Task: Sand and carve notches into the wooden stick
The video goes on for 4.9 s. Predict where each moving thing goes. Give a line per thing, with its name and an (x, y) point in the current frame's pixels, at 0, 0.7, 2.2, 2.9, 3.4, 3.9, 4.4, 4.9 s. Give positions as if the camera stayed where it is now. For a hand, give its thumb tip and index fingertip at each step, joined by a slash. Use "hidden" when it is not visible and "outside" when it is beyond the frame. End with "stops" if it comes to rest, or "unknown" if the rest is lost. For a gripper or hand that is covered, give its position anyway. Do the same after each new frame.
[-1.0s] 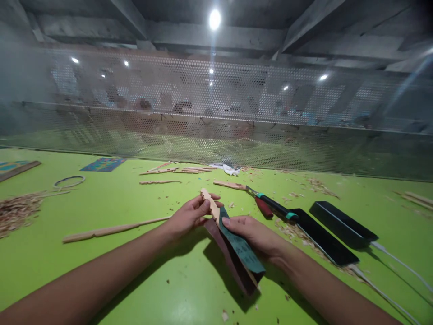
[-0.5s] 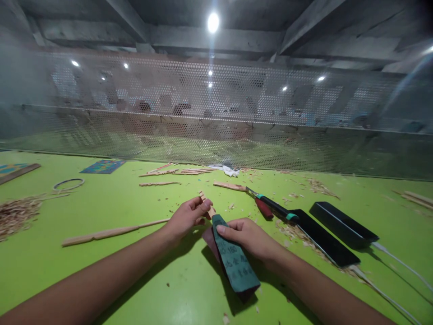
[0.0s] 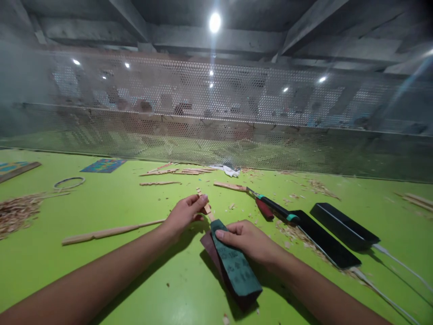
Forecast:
notched tapered wooden stick: (210, 216) (209, 217) (213, 226) (214, 229) (214, 229) (215, 232) stops
green-backed brown sandpaper sheet: (234, 262) (239, 247) (240, 251) (240, 252) (238, 249) (237, 263) stops
left hand: (212, 197)/(208, 206) (200, 195)/(200, 194) (208, 193)/(208, 204) (210, 194)/(205, 204) (211, 193)/(204, 204) (213, 194)/(205, 206) stops
right hand: (214, 234)/(219, 248) (223, 215)/(227, 231) (221, 217)/(221, 232) (219, 220)/(219, 234) (220, 221)/(218, 226) (215, 232)/(215, 238) (212, 233)/(219, 242) (213, 236)/(219, 243)

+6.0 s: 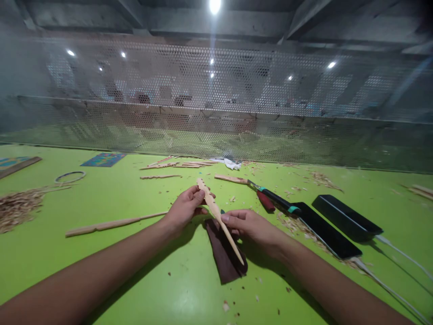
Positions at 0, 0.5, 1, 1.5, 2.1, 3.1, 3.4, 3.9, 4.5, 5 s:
notched tapered wooden stick: (218, 216) (216, 215) (216, 217) (218, 219) (217, 219) (215, 215) (216, 217) (212, 220) (212, 218) (207, 211)
green-backed brown sandpaper sheet: (227, 253) (226, 252) (225, 252) (225, 252) (225, 253) (226, 252) (227, 259) (227, 261) (233, 267) (232, 267)
left hand: (210, 189)/(209, 193) (208, 188)/(206, 195) (206, 191)/(209, 193) (210, 191)/(209, 196) (212, 188)/(211, 193) (211, 187)/(204, 197) (213, 188)/(206, 196) (213, 189)/(203, 198) (212, 188)/(202, 197) (201, 187)/(199, 185)
right hand: (219, 217)/(220, 230) (218, 222)/(222, 231) (218, 224)/(221, 231) (218, 221)/(224, 230) (215, 230)/(221, 234) (215, 223)/(216, 226) (215, 224)/(218, 232) (213, 227)/(215, 226) (212, 224)/(220, 231) (214, 233)/(220, 239)

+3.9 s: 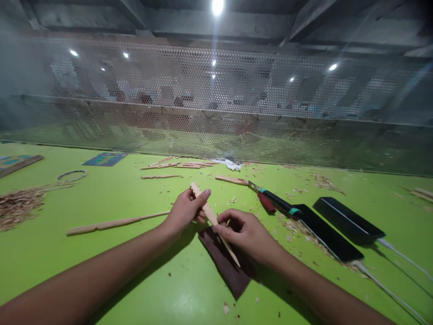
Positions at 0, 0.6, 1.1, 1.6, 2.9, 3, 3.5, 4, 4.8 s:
notched tapered wooden stick: (213, 220) (213, 219) (208, 211) (208, 211) (212, 199) (212, 198) (215, 200) (210, 197) (199, 189)
green-backed brown sandpaper sheet: (228, 262) (234, 268) (233, 269) (233, 269) (233, 269) (233, 269) (233, 269) (233, 269) (260, 245)
left hand: (214, 189)/(204, 199) (213, 189)/(203, 198) (202, 187)/(200, 186) (202, 187)/(201, 186) (223, 204)/(221, 197) (221, 201)/(221, 197) (216, 193)/(222, 198) (212, 188)/(213, 196) (215, 193)/(209, 188)
right hand: (214, 228)/(216, 227) (213, 225)/(221, 232) (215, 234)/(221, 240) (214, 234)/(222, 239) (217, 221)/(223, 230) (217, 222)/(223, 230) (216, 223)/(222, 231) (220, 223)/(227, 222) (272, 243)/(270, 241)

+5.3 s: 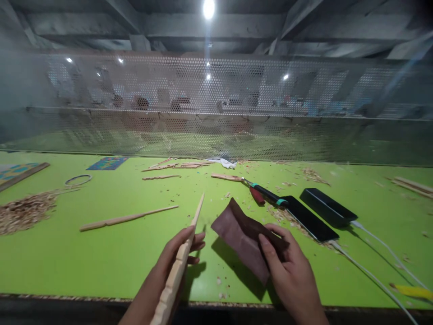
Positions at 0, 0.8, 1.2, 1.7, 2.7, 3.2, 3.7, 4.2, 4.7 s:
notched tapered wooden stick: (185, 247) (207, 240) (210, 239) (204, 243) (207, 248) (206, 251) (207, 238) (205, 238) (199, 236)
green-backed brown sandpaper sheet: (246, 237) (243, 229) (220, 209) (213, 223) (212, 225) (213, 227) (222, 207) (215, 214) (223, 195)
left hand: (190, 260)/(193, 232) (205, 242)/(205, 225) (211, 239)/(214, 230) (210, 235)/(216, 242) (207, 236)/(217, 251) (207, 237)/(216, 250) (205, 234)/(214, 245) (206, 233)/(212, 243) (199, 233)/(207, 236)
right hand: (261, 237)/(260, 228) (258, 255)/(242, 230) (237, 229)/(220, 215) (220, 254)/(211, 250) (220, 251)/(211, 252) (216, 258)/(210, 258) (235, 215)/(224, 208) (227, 227)/(218, 219) (232, 200)/(237, 209)

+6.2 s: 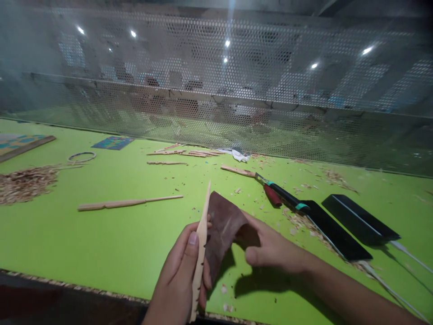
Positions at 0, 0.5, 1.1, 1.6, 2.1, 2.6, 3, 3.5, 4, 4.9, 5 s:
notched tapered wooden stick: (202, 233) (220, 239) (210, 233) (209, 230) (212, 235) (216, 241) (211, 236) (213, 236) (215, 237) stops
green-backed brown sandpaper sheet: (222, 230) (236, 221) (246, 227) (242, 235) (248, 242) (237, 242) (235, 231) (241, 240) (232, 242) (242, 225) (241, 228)
left hand: (204, 230)/(206, 224) (217, 244)/(219, 237) (213, 234)/(217, 235) (219, 238)/(217, 236) (221, 240)/(220, 237) (221, 247)/(218, 237) (217, 241)/(212, 231) (217, 236)/(215, 232) (217, 237)/(213, 234) (216, 237)/(211, 242) (216, 236)/(211, 241)
right hand: (245, 259)/(215, 217) (234, 247)/(217, 213) (249, 217)/(244, 210) (243, 248)/(233, 225) (249, 247)/(238, 223) (234, 261)/(229, 229) (237, 244)/(220, 225) (251, 241)/(229, 232) (232, 265)/(223, 235) (239, 232)/(227, 220) (240, 233)/(228, 221)

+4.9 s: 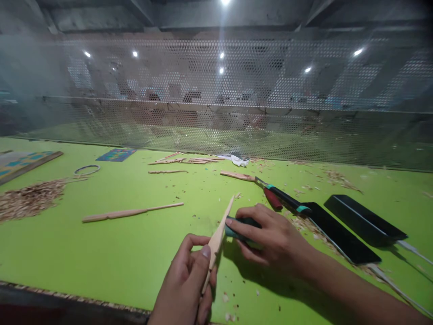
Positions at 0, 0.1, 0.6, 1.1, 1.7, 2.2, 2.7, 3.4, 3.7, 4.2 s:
green-backed brown sandpaper sheet: (241, 230) (240, 234) (238, 241) (245, 233) (239, 249) (239, 259) (243, 241) (244, 237) (251, 259) (248, 268)
left hand: (215, 243)/(212, 249) (214, 243)/(211, 248) (219, 246)/(215, 254) (221, 248)/(217, 258) (222, 249)/(217, 256) (222, 248)/(217, 255) (222, 250)/(217, 256) (219, 250)/(216, 256) (216, 246)/(212, 252) (217, 247)/(214, 253)
right hand: (238, 238)/(225, 226) (239, 239)/(226, 227) (234, 249)/(225, 236) (238, 242)/(226, 236) (235, 255)/(222, 251) (236, 257)/(222, 257) (238, 246)/(225, 248) (241, 238)/(227, 240) (247, 238)/(223, 223) (246, 254)/(218, 244)

